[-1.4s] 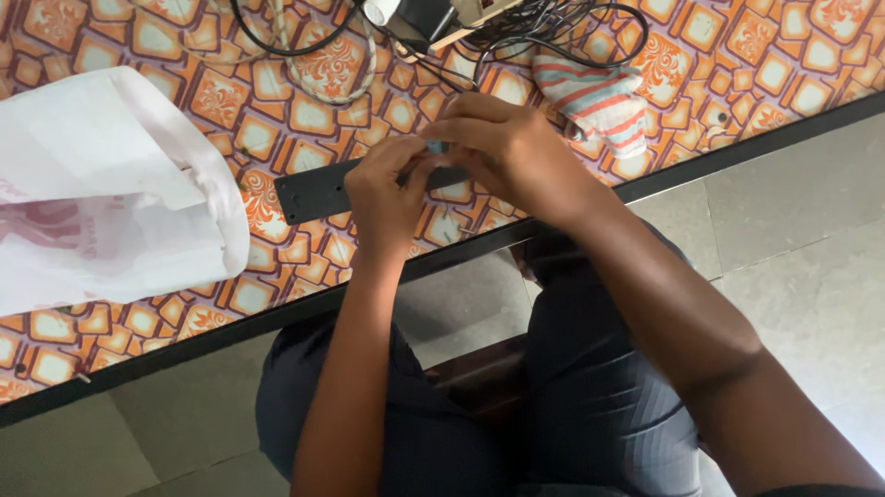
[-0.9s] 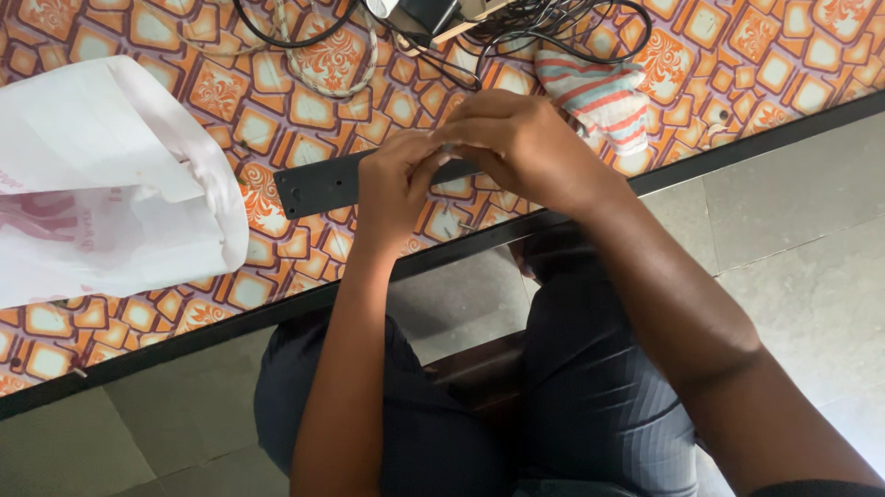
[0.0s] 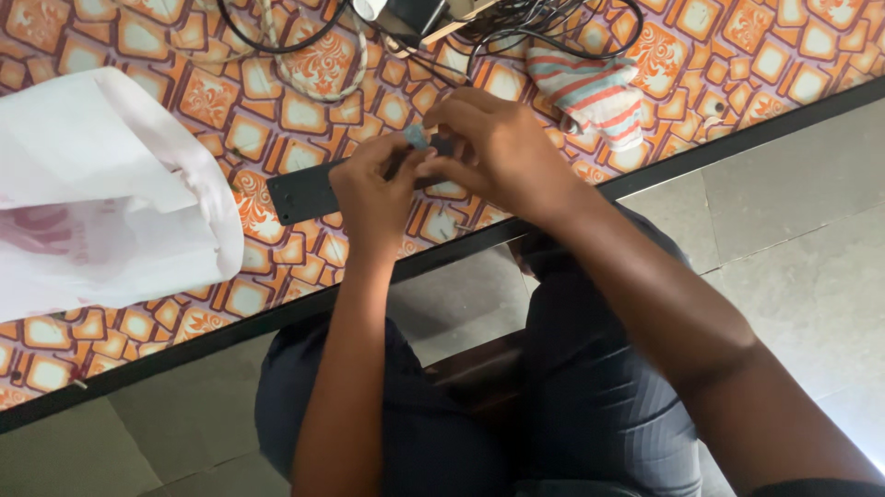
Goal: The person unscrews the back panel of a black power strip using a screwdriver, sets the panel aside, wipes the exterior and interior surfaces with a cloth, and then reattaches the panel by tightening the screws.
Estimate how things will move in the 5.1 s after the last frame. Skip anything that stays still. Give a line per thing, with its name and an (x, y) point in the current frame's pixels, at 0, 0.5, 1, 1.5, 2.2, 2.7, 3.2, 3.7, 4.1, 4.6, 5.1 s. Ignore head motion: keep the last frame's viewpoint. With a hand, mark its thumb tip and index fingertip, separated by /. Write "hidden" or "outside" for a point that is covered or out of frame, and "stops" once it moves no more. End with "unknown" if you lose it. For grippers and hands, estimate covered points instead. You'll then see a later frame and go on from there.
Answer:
small blue-handled screwdriver: (418, 139) (435, 144) (439, 156) (439, 152) (440, 147) (441, 141) (442, 134) (437, 142) (440, 144) (444, 147) (551, 79)
left hand: (424, 149)/(413, 141) (435, 150)/(429, 137) (436, 161)/(423, 147) (440, 157)/(426, 144) (441, 156)/(432, 137) (444, 154)/(435, 143) (444, 156)/(430, 132) (437, 151)/(429, 141) (441, 155)/(443, 141) (441, 157)/(435, 137) (450, 203)/(460, 190)
right hand: (422, 169)/(434, 125) (438, 152)/(435, 133) (410, 176)/(449, 147) (444, 163)/(415, 141) (425, 156)/(456, 144) (457, 169)/(421, 146) (438, 146)/(445, 128) (434, 171)/(440, 134) (464, 172)/(430, 146) (451, 153)/(444, 132) (553, 13)/(541, 22)

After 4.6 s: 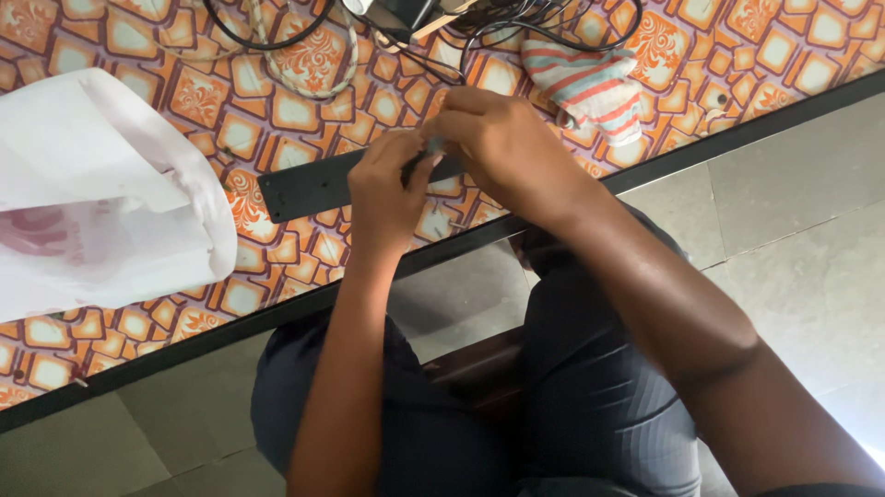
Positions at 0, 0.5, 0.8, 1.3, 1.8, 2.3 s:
black power strip: (390, 170) (390, 170) (390, 170) (392, 170) (428, 147) (424, 150)
small blue-handled screwdriver: (433, 145) (537, 75) hidden hidden hidden (415, 122)
left hand: (432, 155)/(424, 136) (442, 201)/(451, 188) (451, 230)/(465, 214) (427, 209)/(438, 195) (429, 214)/(438, 203) (305, 146)/(307, 137)
right hand: (439, 151)/(431, 129) (536, 9)/(525, 18) (443, 168)/(421, 121) (456, 182)/(415, 134) (498, 138)/(452, 103) (456, 139)/(390, 98)

